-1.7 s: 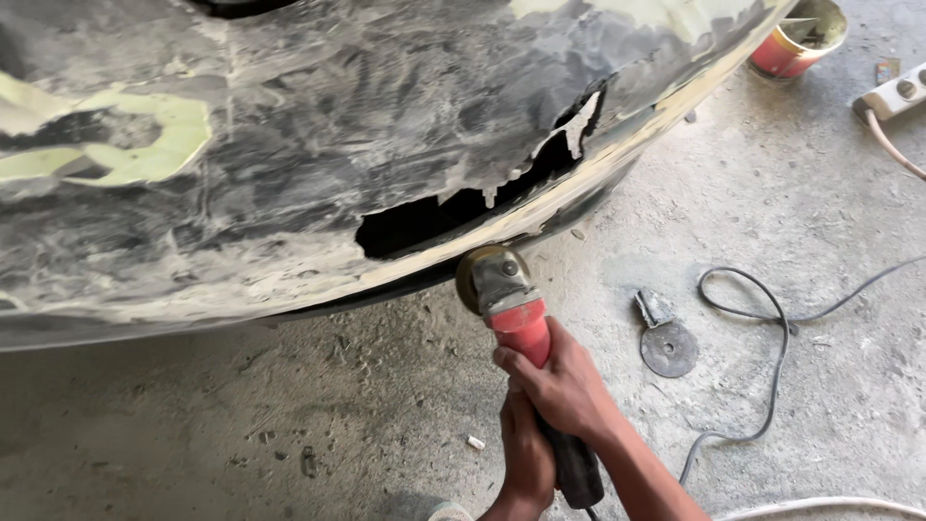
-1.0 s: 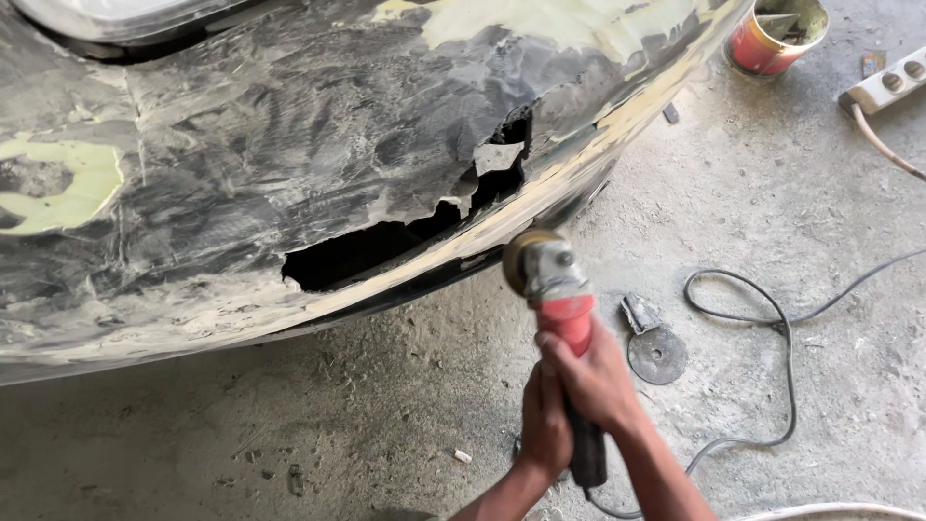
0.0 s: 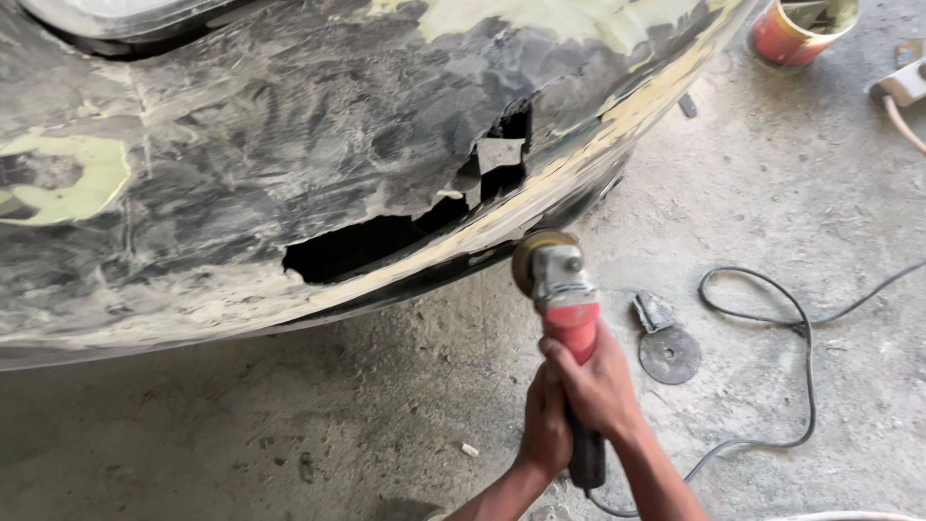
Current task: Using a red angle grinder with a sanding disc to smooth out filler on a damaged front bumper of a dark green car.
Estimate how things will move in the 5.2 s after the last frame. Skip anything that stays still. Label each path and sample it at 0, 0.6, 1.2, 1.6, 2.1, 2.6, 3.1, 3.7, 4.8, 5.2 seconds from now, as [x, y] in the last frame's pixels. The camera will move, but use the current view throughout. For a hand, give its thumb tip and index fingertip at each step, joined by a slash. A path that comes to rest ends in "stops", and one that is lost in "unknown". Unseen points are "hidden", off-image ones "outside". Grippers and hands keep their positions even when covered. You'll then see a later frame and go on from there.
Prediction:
red corded angle grinder: [574, 340] [464, 386] [626, 304] [630, 292] [611, 306] [654, 366] [718, 374] [776, 392] [753, 405] [778, 404]
left hand: [556, 377]/[581, 378] [473, 418]/[494, 400] [602, 328]/[629, 356] [618, 320]/[651, 337] [616, 346]/[647, 355] [624, 434]/[638, 448] [622, 473]/[607, 460] [587, 281]/[616, 213] [519, 333]/[515, 272] [584, 281]/[535, 228]
right hand: [546, 353]/[557, 339] [437, 404]/[464, 390] [601, 302]/[611, 311] [602, 282]/[619, 297] [582, 304]/[599, 321] [636, 356]/[645, 361] [696, 364]/[697, 367] [749, 386]/[744, 384] [731, 405]/[720, 404] [752, 395]/[753, 400]

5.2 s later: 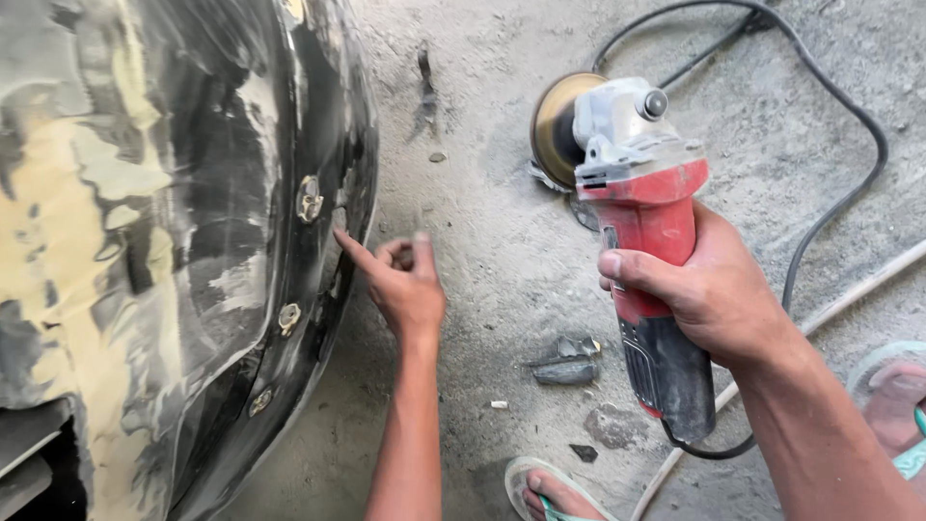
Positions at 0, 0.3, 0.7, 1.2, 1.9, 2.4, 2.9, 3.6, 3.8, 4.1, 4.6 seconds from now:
red corded angle grinder: [648, 249] [640, 254] [632, 264] [619, 286] [581, 291] [582, 289] [616, 272] [627, 272] [616, 280] [591, 307] [549, 333]
left hand: [419, 244]/[332, 244] [356, 225]/[344, 228] [346, 261]/[333, 239] [340, 321]/[327, 303] [317, 383]/[285, 424] [346, 306]/[308, 361] [389, 198]/[331, 242] [361, 261]/[365, 210] [371, 303]/[355, 257] [325, 350]/[345, 308] [309, 401]/[325, 364]
right hand: [600, 270]/[624, 261] [593, 277]/[607, 251] [591, 289]/[606, 266] [582, 307]/[595, 300] [553, 314]/[561, 295] [556, 311]/[563, 294] [588, 293]/[592, 277] [599, 295]/[599, 274] [592, 303]/[593, 284] [567, 329]/[571, 308] [530, 355]/[540, 333]

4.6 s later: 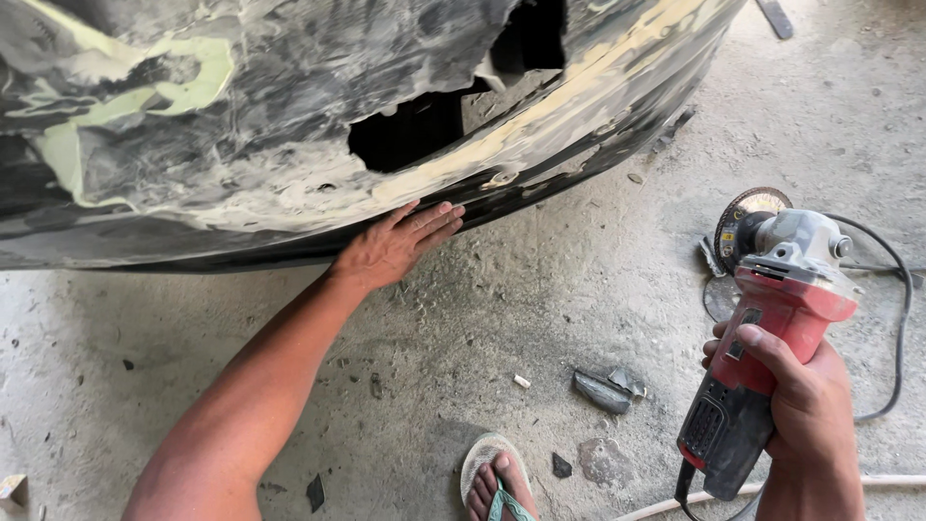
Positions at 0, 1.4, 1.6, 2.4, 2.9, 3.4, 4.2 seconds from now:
red corded angle grinder: [767, 336] [756, 346] [767, 347] [751, 347] [750, 341] [736, 341] [717, 342]
left hand: [406, 245]/[461, 229] [571, 184]/[654, 157] [639, 154]/[684, 121] [628, 184]/[645, 141] [678, 165]/[667, 111] [633, 181]/[624, 142] [543, 224]/[540, 191]
right hand: [745, 339]/[734, 334] [732, 347]/[720, 345] [743, 346]/[734, 345] [728, 345]/[720, 335] [725, 341]/[717, 335] [710, 342]/[704, 338] [689, 345]/[687, 339]

